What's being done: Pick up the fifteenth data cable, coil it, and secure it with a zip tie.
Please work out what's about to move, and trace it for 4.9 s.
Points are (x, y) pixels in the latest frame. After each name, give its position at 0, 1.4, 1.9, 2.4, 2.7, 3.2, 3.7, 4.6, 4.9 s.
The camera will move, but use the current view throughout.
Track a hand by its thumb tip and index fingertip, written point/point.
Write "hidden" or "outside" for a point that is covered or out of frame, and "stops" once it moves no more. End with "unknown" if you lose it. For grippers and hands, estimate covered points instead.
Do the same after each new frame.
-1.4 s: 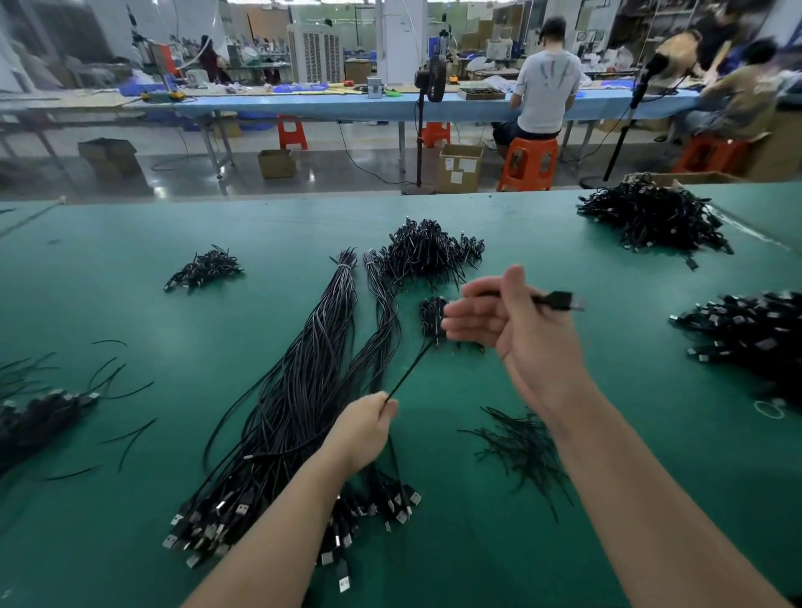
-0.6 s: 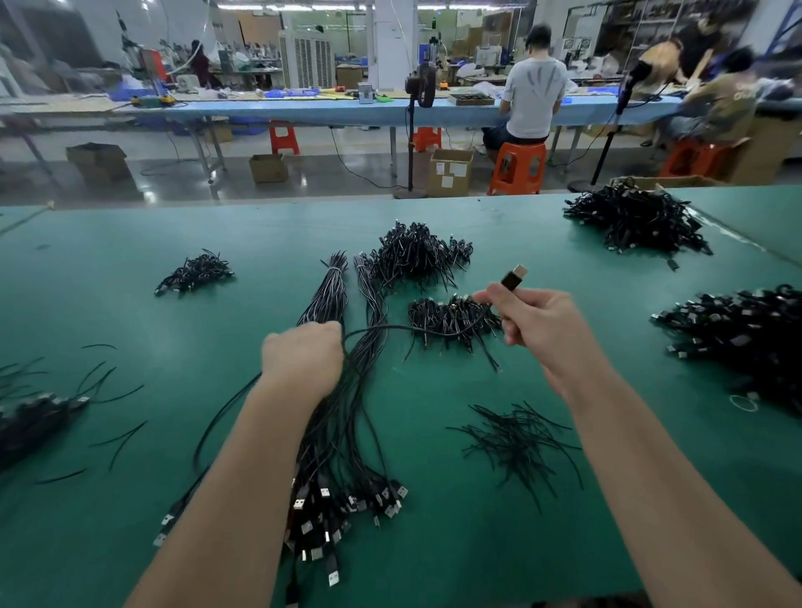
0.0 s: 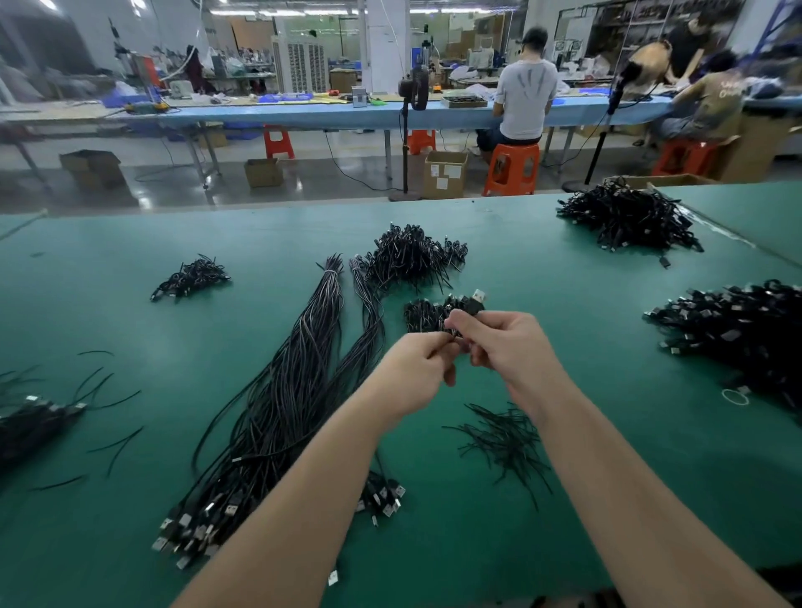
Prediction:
black USB data cable: (459, 323) (427, 322) (396, 361) (368, 367) (370, 372) (366, 379) (381, 399) (368, 370) (362, 364)
left hand: (449, 343)/(466, 360) (431, 337)/(464, 366) (398, 378)/(430, 377) (349, 346)/(373, 338) (345, 346)/(370, 341) (345, 340)/(357, 327) (380, 359)/(401, 342) (370, 376)/(395, 373) (356, 369)/(385, 363)
right hand: (451, 312)/(451, 336) (414, 359)/(415, 380) (400, 337)/(399, 343) (385, 371)/(374, 369) (389, 383)/(382, 380) (374, 413)/(371, 415) (383, 399)/(390, 408) (381, 344)/(377, 354) (378, 356)/(370, 360)

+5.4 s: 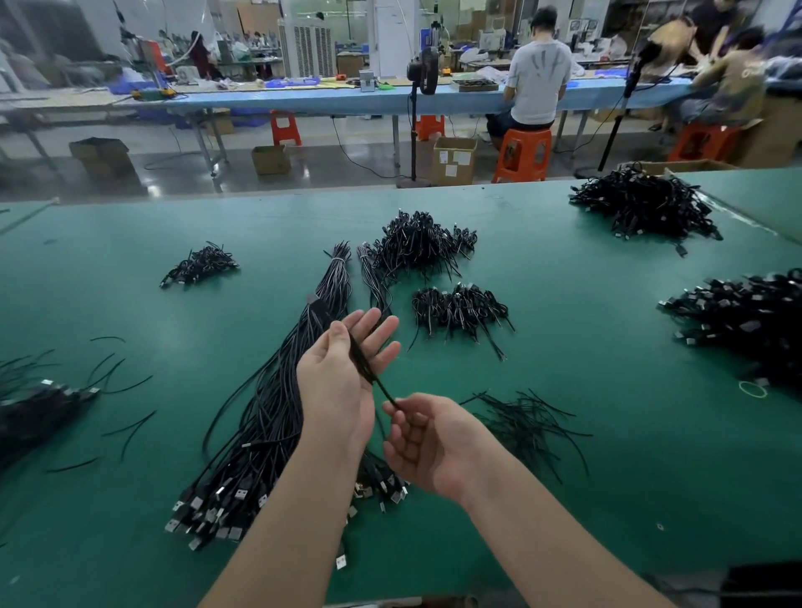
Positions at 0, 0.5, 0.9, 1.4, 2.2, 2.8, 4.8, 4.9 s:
black USB data cable: (362, 364) (400, 406) (400, 403) (371, 348) (390, 382) (415, 380) (398, 405) (397, 404)
left hand: (338, 326)/(364, 318) (405, 368)/(435, 377) (399, 367)/(421, 369) (363, 340)/(380, 333) (386, 344)/(408, 345) (400, 365)/(419, 383) (448, 409)/(456, 410) (454, 412)/(459, 413)
right hand: (389, 409)/(381, 412) (403, 359)/(397, 376) (416, 324)/(409, 332) (410, 386)/(403, 381) (389, 416)/(383, 390) (404, 398)/(400, 379) (421, 442)/(421, 408) (426, 442)/(423, 404)

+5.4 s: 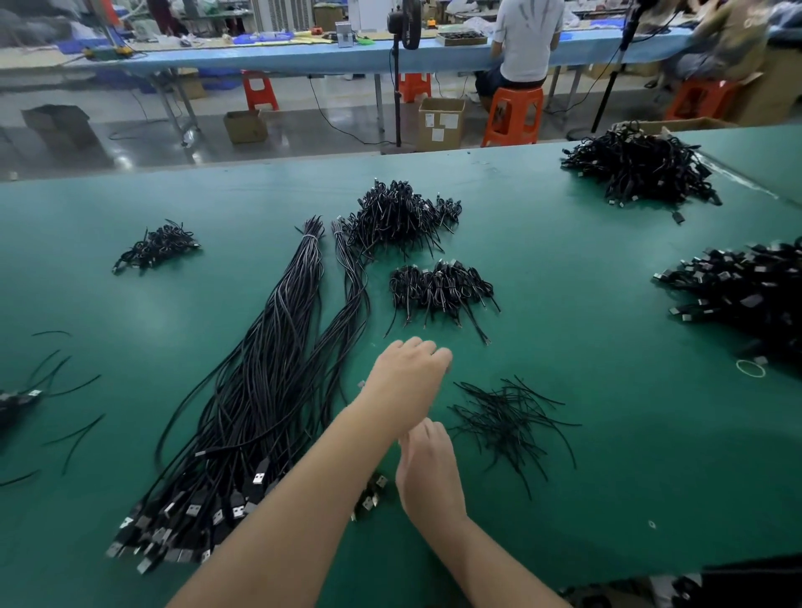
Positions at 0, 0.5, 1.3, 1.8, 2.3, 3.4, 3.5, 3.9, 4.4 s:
black USB data cable: (390, 406) (410, 414) (405, 416) (408, 408) (416, 438) (393, 420) (394, 418) stops
thin black zip tie: hidden hidden (421, 416) (421, 411) hidden (386, 406) stops
left hand: (425, 369)/(440, 364) (378, 423)/(390, 415) (399, 425)/(409, 427) (409, 431)/(408, 423) (384, 432)/(411, 386) (383, 415)/(394, 428) (381, 412)/(395, 423) (381, 415)/(389, 430) (376, 395)/(377, 419)
right hand: (409, 432)/(399, 446) (411, 425)/(404, 449) (409, 426)/(393, 423) (407, 423)/(398, 420) (398, 419)/(389, 433) (383, 425)/(397, 421) (385, 424)/(398, 424) (391, 423)/(396, 427) (396, 417)/(411, 429)

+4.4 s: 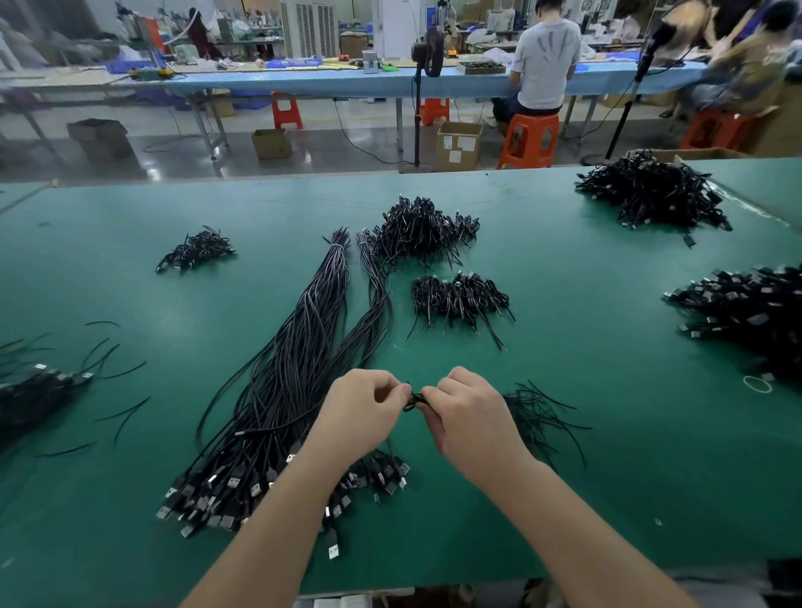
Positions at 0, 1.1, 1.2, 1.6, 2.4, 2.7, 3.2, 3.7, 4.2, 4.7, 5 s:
black USB data cable: (416, 400) (422, 405) (410, 391) (426, 380) (421, 378) (421, 382) (425, 391) (425, 391) (425, 391) (422, 380) (431, 407)
left hand: (404, 384)/(404, 405) (403, 392)/(403, 400) (394, 386)/(396, 394) (413, 385)/(412, 394) (418, 386)/(417, 389) (419, 394)/(417, 397) (418, 395)/(415, 398) (405, 380)/(411, 386) (402, 381)/(408, 388) (407, 386)/(413, 392) (409, 386)/(413, 395)
right hand: (422, 404)/(435, 415) (403, 417)/(415, 396) (434, 382)/(423, 367) (416, 385)/(411, 373) (425, 379)/(418, 367) (420, 391)/(414, 375) (416, 394)/(418, 395) (431, 377)/(425, 374) (421, 378)/(428, 372) (418, 389)/(413, 381) (419, 391)/(424, 393)

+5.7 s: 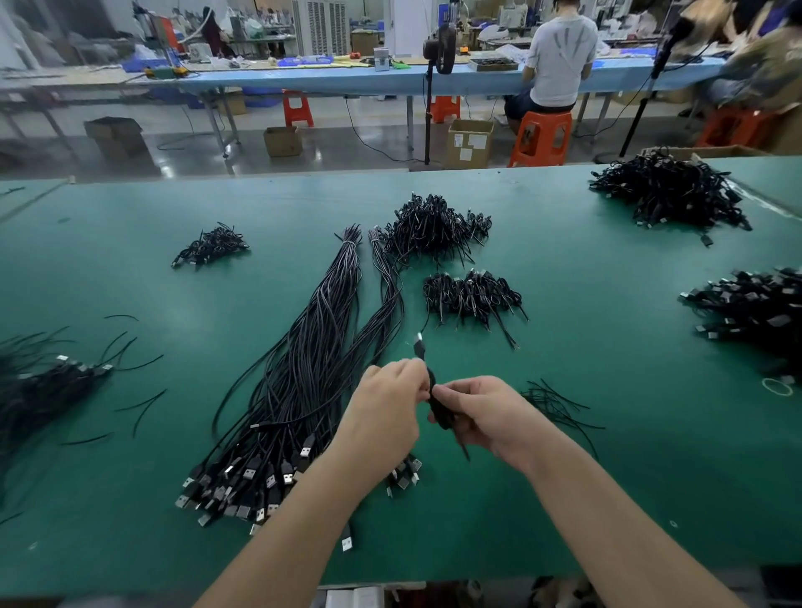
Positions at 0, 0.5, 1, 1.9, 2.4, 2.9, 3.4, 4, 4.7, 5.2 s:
black USB data cable: (437, 400) (433, 381) (444, 396) (438, 386) (437, 387) (443, 386) (432, 382) (435, 389) (412, 374) (442, 280)
thin black zip tie: (430, 394) (424, 385) (434, 381) (427, 382) (429, 384) (436, 382) (424, 377) (430, 387) (408, 370) hidden
left hand: (415, 386)/(420, 394) (420, 387)/(422, 394) (420, 373)/(422, 381) (421, 387)/(424, 387) (421, 382)/(423, 386) (425, 383)/(430, 388) (414, 377)/(420, 376) (420, 381)/(424, 386) (401, 362)/(405, 378) (440, 281)/(443, 296)
right hand: (430, 392)/(422, 403) (431, 391)/(429, 376) (434, 376)/(429, 377) (437, 393)/(426, 386) (449, 382)/(440, 369) (439, 380)/(432, 387) (445, 393)/(423, 370) (436, 383)/(427, 387) (431, 390)/(431, 378) (428, 412)/(427, 397)

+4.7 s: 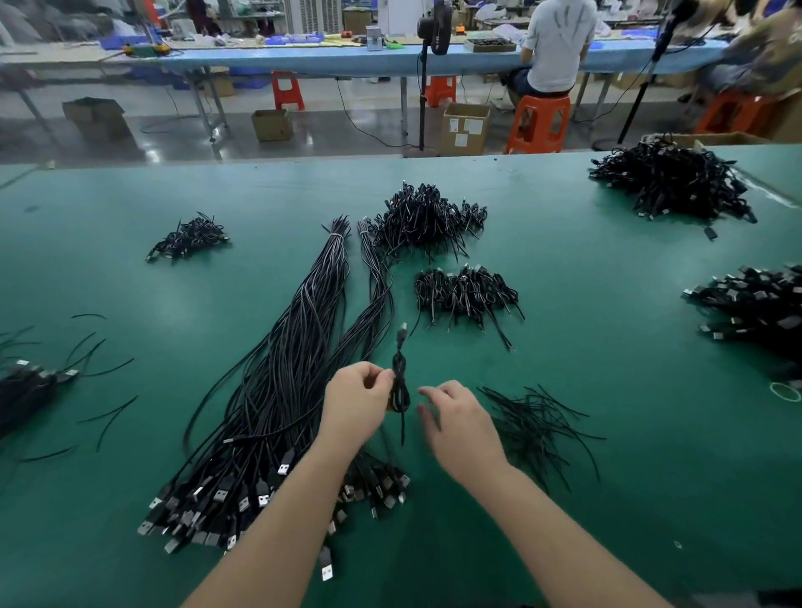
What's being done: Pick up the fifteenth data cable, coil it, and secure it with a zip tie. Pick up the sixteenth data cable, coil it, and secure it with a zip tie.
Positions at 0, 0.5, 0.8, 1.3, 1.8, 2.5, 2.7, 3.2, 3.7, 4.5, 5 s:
black USB data cable: (400, 382) (434, 278) (437, 279) (420, 294) stops
black USB data cable: hidden hidden hidden hidden hidden hidden hidden (353, 447) (375, 372) (411, 347) (438, 363)
left hand: (388, 370)/(392, 388) (432, 278)/(435, 295) (428, 289)/(429, 296) (355, 320)/(360, 311) (338, 396)/(328, 364) (337, 391)/(328, 363) (338, 394)/(328, 363) (338, 394)/(328, 363) (339, 381)/(331, 361) (400, 365)/(402, 395) (352, 457)/(378, 409)
right hand: (420, 400)/(421, 386) (418, 422)/(417, 405) (417, 423)/(418, 409) (422, 423)/(419, 407) (400, 438)/(396, 430) (383, 422)/(361, 429) (360, 445)/(354, 432) (363, 466)/(351, 454) (371, 394)/(367, 402) (445, 296)/(429, 302) (571, 168)/(534, 191)

